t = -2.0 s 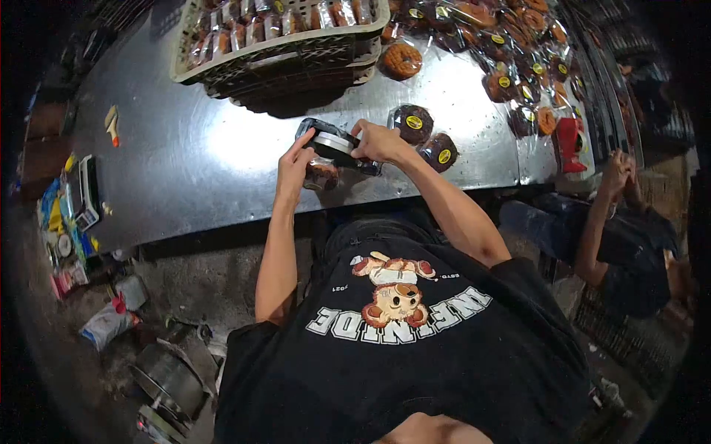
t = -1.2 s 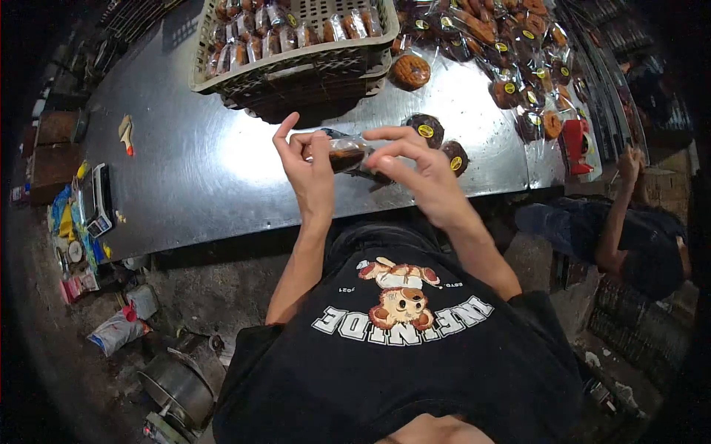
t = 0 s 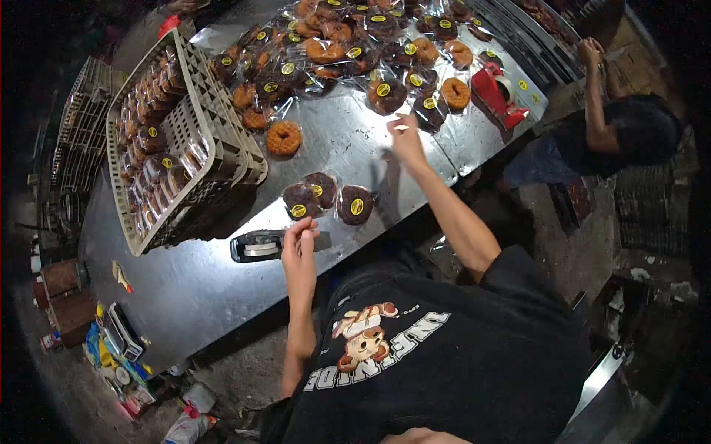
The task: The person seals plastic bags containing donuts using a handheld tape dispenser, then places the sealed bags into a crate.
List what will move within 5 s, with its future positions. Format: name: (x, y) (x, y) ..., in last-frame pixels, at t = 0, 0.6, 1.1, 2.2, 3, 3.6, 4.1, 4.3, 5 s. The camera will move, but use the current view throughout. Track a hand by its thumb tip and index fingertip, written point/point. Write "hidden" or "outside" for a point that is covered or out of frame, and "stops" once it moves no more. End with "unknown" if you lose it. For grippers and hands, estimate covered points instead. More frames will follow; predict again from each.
bagged chocolate donut: (430, 111) (428, 106) (339, 243) (266, 264) (252, 288) (267, 279) (287, 271) (278, 282) (254, 282)
left hand: (306, 232)/(308, 221) (320, 234)/(317, 223) (362, 263)/(322, 201) (240, 281)/(227, 241) (229, 288)/(223, 274) (245, 273)/(246, 264) (270, 269)/(267, 263) (266, 280)/(256, 277) (231, 280)/(229, 269)
right hand: (387, 123)/(392, 118) (435, 107)/(442, 105) (330, 235)/(317, 233) (271, 254)/(263, 219) (244, 276)/(238, 267) (256, 265)/(252, 257) (283, 267)/(270, 260) (271, 276)/(265, 268) (268, 252)/(271, 243)

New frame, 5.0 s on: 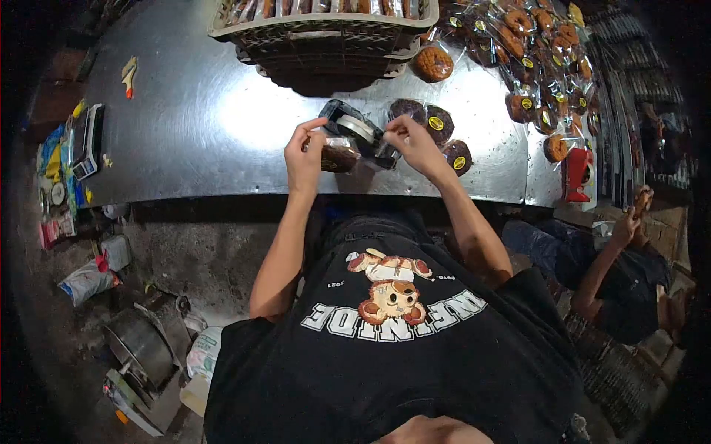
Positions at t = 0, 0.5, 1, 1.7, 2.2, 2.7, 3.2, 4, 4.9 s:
bagged chocolate donut: (338, 155) (335, 158) (381, 126) (440, 165) (446, 104) stops
bagged chocolate-topped golden donut: (521, 107) (521, 107) (521, 107) (521, 107) (521, 107) (540, 134) (495, 145) (460, 170) (439, 158)
left hand: (321, 135)/(323, 123) (334, 133)/(338, 116) (371, 103)/(358, 82) (454, 138)/(450, 124) (357, 141)/(350, 130) (443, 139)/(424, 112) (391, 142)/(395, 137) (471, 193)/(461, 147) (449, 182)/(447, 127)
right hand: (383, 139)/(388, 133) (406, 165)/(408, 164) (421, 149)/(409, 143) (459, 181)/(471, 161) (520, 122)/(518, 127) (554, 120)/(557, 114) (493, 163)/(497, 144) (487, 175)/(489, 146) (455, 167)/(454, 156)

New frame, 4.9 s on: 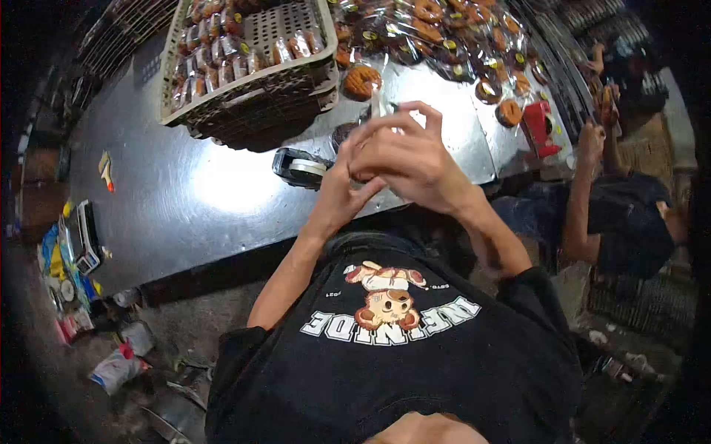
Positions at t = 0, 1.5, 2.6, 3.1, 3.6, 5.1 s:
bagged chocolate-topped golden donut: (366, 169) (349, 183) (331, 181) (300, 203) (302, 198) (324, 225)
left hand: (388, 186)/(368, 138) (335, 151)/(329, 126) (298, 180)/(305, 170) (280, 189)/(283, 183) (287, 175)/(287, 161) (312, 222)/(307, 203)
right hand: (373, 172)/(361, 163) (357, 146)/(369, 140) (332, 158)/(342, 162) (339, 156)/(341, 154) (365, 183)/(363, 177) (365, 141)/(362, 124)

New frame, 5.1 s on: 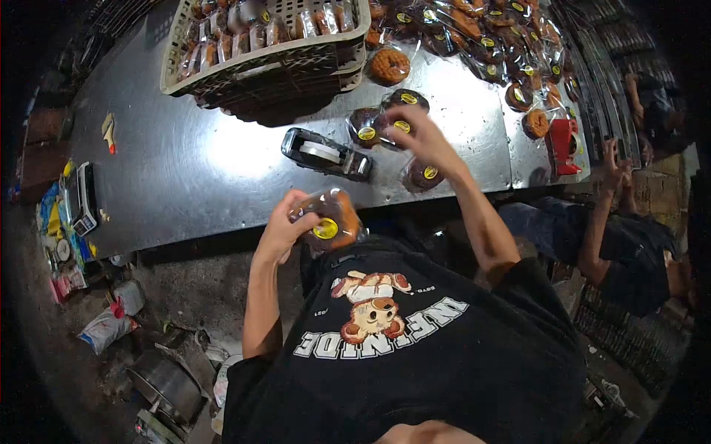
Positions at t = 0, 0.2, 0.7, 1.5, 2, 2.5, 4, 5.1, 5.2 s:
bagged chocolate donut: (408, 103) (405, 103) (447, 120) (353, 241) (314, 220) (272, 183) (298, 213) (247, 209) (247, 216)
bagged chocolate-topped golden donut: (331, 220) (304, 218) (373, 188) (376, 229) (325, 203) (289, 174) hidden hidden hidden
bagged chocolate donut: (399, 131) (399, 131) (399, 131) (399, 131) (399, 131) (399, 131) (399, 131) (367, 120) (364, 121)
bagged chocolate donut: (424, 172) (424, 172) (424, 172) (427, 169) (405, 139) (437, 136) (418, 150) (369, 129) (364, 131)
left hand: (318, 216)/(315, 193) (286, 208)/(290, 189) (366, 189)/(357, 160) (329, 241)/(345, 219) (289, 215)/(302, 198) (248, 176)/(262, 167) (271, 210)/(285, 198) (222, 206)/(236, 195) (222, 214)/(236, 201)
right hand: (386, 135)/(386, 116) (413, 110)/(413, 95) (469, 132)/(465, 116) (427, 176)/(437, 154) (402, 142)/(415, 120) (440, 135)/(446, 120) (425, 162)/(402, 124) (377, 132)/(370, 106) (373, 141)/(364, 116)

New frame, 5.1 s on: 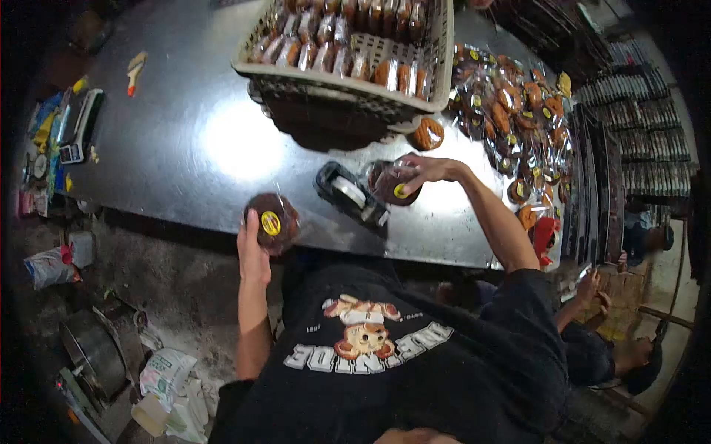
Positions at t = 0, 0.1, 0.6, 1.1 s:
bagged chocolate donut: (381, 175) (382, 174) (404, 177) (420, 17)
bagged chocolate donut: (271, 222) (269, 229) (281, 204) outside
bagged chocolate-topped golden donut: hidden hidden (301, 203) outside
bagged chocolate donut: (398, 178) (394, 177) (409, 183) (431, 10)
bagged chocolate donut: (398, 186) (392, 187) (407, 193) (437, 17)
left hand: (250, 210)/(263, 204) (248, 219)/(261, 209) (259, 191)/(277, 184) outside
right hand: (407, 193)/(402, 166) (400, 199)/(394, 172) (416, 205)/(413, 178) (459, 39)/(427, 18)

